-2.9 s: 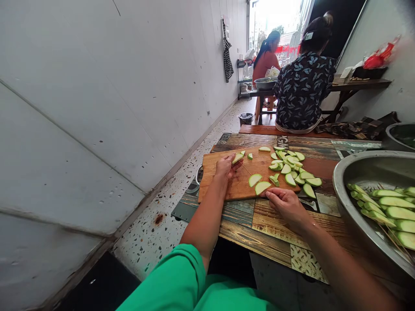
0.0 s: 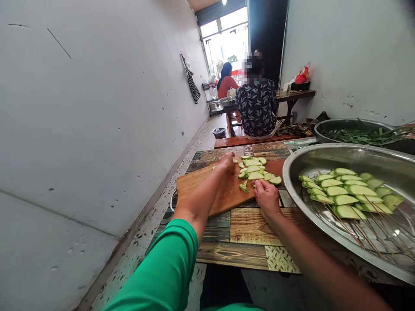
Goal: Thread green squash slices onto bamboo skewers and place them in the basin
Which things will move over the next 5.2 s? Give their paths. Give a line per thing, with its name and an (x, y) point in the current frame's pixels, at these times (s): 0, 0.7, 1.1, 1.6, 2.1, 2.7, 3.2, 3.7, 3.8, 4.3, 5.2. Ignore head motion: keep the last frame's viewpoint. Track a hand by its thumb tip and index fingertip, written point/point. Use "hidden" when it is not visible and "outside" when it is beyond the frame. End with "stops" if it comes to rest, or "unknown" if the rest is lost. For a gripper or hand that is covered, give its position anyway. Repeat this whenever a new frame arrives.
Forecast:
bamboo skewer pair with squash slices: (254, 172) (230, 187) stops
green squash slice: (253, 162) (223, 179) (223, 180) (223, 180) (222, 181) (222, 181) (222, 181) (222, 182) (222, 182) (224, 180) (225, 179)
green squash slice: (235, 160) (215, 165) (213, 166) (213, 167) (213, 167) (213, 167) (213, 167) (215, 168) (215, 168) (217, 168) (223, 168)
left hand: (236, 163)/(235, 157) (214, 163)/(215, 165) (211, 164)/(212, 166) (213, 163)/(212, 166) (212, 162)/(210, 167) (212, 161)/(210, 167) (212, 163)/(210, 167) (213, 164)/(212, 168) (213, 164)/(213, 168) (214, 161)/(216, 167) (220, 163)/(222, 167)
right hand: (256, 179)/(248, 183) (235, 196)/(232, 201) stops

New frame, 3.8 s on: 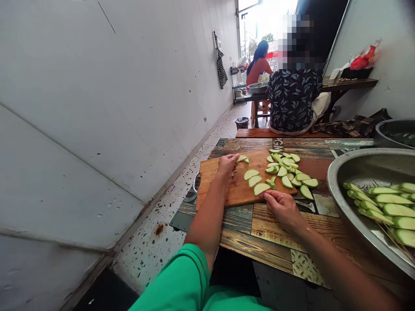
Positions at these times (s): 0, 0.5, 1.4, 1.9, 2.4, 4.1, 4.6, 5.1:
bamboo skewer pair with squash slices: (257, 183) (257, 181) (258, 181) (263, 175) (261, 175) (403, 224) stops
green squash slice: (251, 174) (252, 172) (254, 172) (259, 167) (260, 168) hidden hidden hidden
green squash slice: (241, 158) (244, 159) (250, 160) (257, 159) (255, 158) hidden hidden hidden
left hand: (241, 153)/(240, 157) (243, 151)/(244, 157) (248, 154)/(250, 158) (243, 153)/(249, 155) (248, 162)/(251, 167) (254, 163)/(255, 170) (255, 164)/(256, 170) (263, 159)/(266, 169)
right hand: (264, 194)/(259, 199) (264, 193)/(260, 199) (263, 193)/(260, 199) (268, 188)/(263, 192) (278, 195)/(271, 201) unknown

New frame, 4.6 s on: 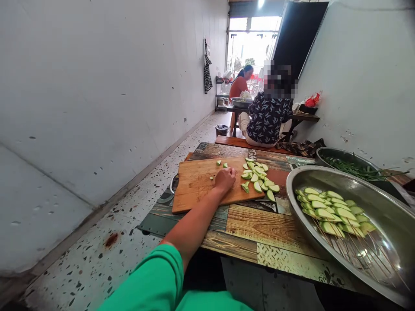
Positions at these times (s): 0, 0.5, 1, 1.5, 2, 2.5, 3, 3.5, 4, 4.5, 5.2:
bamboo skewer pair: hidden hidden (256, 184) (272, 180) (270, 179) (241, 183) (238, 187) stops
left hand: (233, 169)/(234, 175) (242, 166)/(243, 175) (254, 168)/(257, 179) (265, 170)/(256, 167) (260, 168)/(258, 167) (227, 167)/(228, 165) (223, 165)/(225, 165) (224, 165)/(225, 166) (225, 166)/(226, 166) (227, 165)/(226, 167) (229, 167)/(228, 168)

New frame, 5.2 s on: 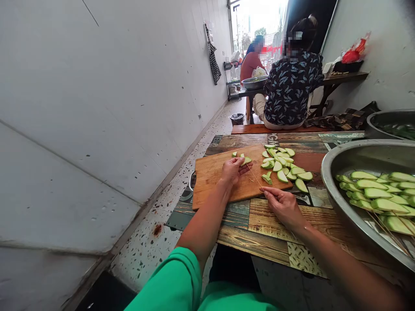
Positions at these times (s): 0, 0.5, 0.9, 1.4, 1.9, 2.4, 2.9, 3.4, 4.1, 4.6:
bamboo skewer pair: (257, 182) (258, 183) (258, 183) (262, 184) (276, 176) (276, 172) (296, 159) (281, 166) (257, 178) (257, 179)
green squash slice: (246, 161) (245, 160) (245, 161) (256, 167) (276, 173) (278, 178) (299, 169) (285, 171) (262, 182) (262, 185)
green squash slice: hidden hidden hidden hidden hidden hidden hidden (268, 151) (241, 156) (242, 158)
left hand: (245, 158)/(244, 159) (243, 155)/(248, 158) (243, 156)/(250, 158) (253, 161)/(260, 163) (271, 164)/(280, 168) (269, 160)/(272, 159) (284, 168)/(276, 163) (267, 152)/(268, 153) (239, 156)/(242, 155) (240, 157)/(240, 155)

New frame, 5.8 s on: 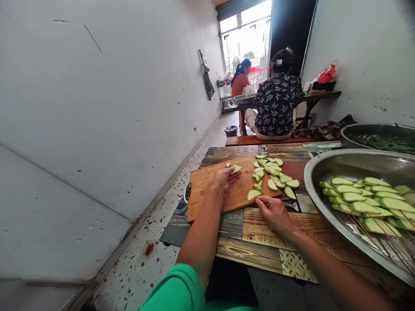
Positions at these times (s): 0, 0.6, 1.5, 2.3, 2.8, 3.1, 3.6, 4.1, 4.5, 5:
bamboo skewer pair: (248, 187) (248, 187) (251, 187) (252, 186) (252, 188) (254, 184) (260, 182) (271, 174) (280, 169) (278, 169)
green squash slice: (254, 194) (252, 194) (255, 193) (256, 193) (256, 194) (257, 190) (261, 187) (273, 180) (281, 175) (280, 176)
green squash slice: (236, 169) (237, 168) (241, 171) (244, 172) (245, 173) (246, 172) (258, 175) (269, 166) (278, 162) (277, 162)
left hand: (235, 168)/(235, 167) (234, 164)/(237, 167) (240, 167)/(240, 169) (242, 168)/(243, 170) (243, 168)/(243, 170) (245, 169)/(245, 170) (254, 172)/(255, 172) (253, 170)/(256, 169) (272, 187)/(272, 179) (276, 190)/(273, 188)
right hand: (256, 199)/(253, 206) (254, 199)/(253, 207) (256, 199)/(253, 206) (256, 198)/(255, 206) (257, 200)/(259, 209) (259, 195)/(256, 201) (261, 194)/(259, 201) (275, 186)/(268, 187) (281, 182)/(275, 183) (281, 183)/(274, 184)

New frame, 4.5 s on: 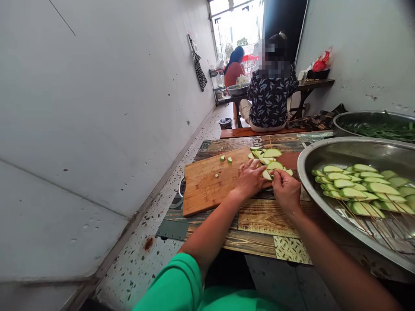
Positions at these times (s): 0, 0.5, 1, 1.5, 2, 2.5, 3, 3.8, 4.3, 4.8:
bamboo skewer pair: (274, 160) (272, 159) (276, 158) (252, 171) (249, 175) (251, 177) (263, 167) (246, 180) (245, 183) (244, 183)
green squash slice: (275, 166) (274, 166) (278, 165) (256, 177) (252, 179) (252, 179) (265, 171) (250, 184) (249, 187) (248, 187)
green squash slice: (272, 153) (271, 153) (275, 151) (249, 164) (245, 170) (250, 173) (262, 164) (244, 179) stops
green squash slice: (267, 175) (269, 177) (253, 177) (236, 176) (237, 176) (238, 175) (238, 175) (227, 166) stops
left hand: (266, 178)/(266, 170) (271, 180)/(268, 178) (271, 180)/(270, 176) (234, 157)/(240, 157) (243, 163)/(248, 165) (247, 166)/(252, 168) (242, 173)/(236, 169) (227, 162)/(227, 163) stops
right hand: (275, 172)/(270, 174) (275, 173)/(268, 175) (277, 173)/(270, 173) (258, 184)/(254, 188) (253, 184)/(249, 190) (253, 184)/(249, 188) (267, 175)/(262, 178) (252, 190)/(250, 196) stops

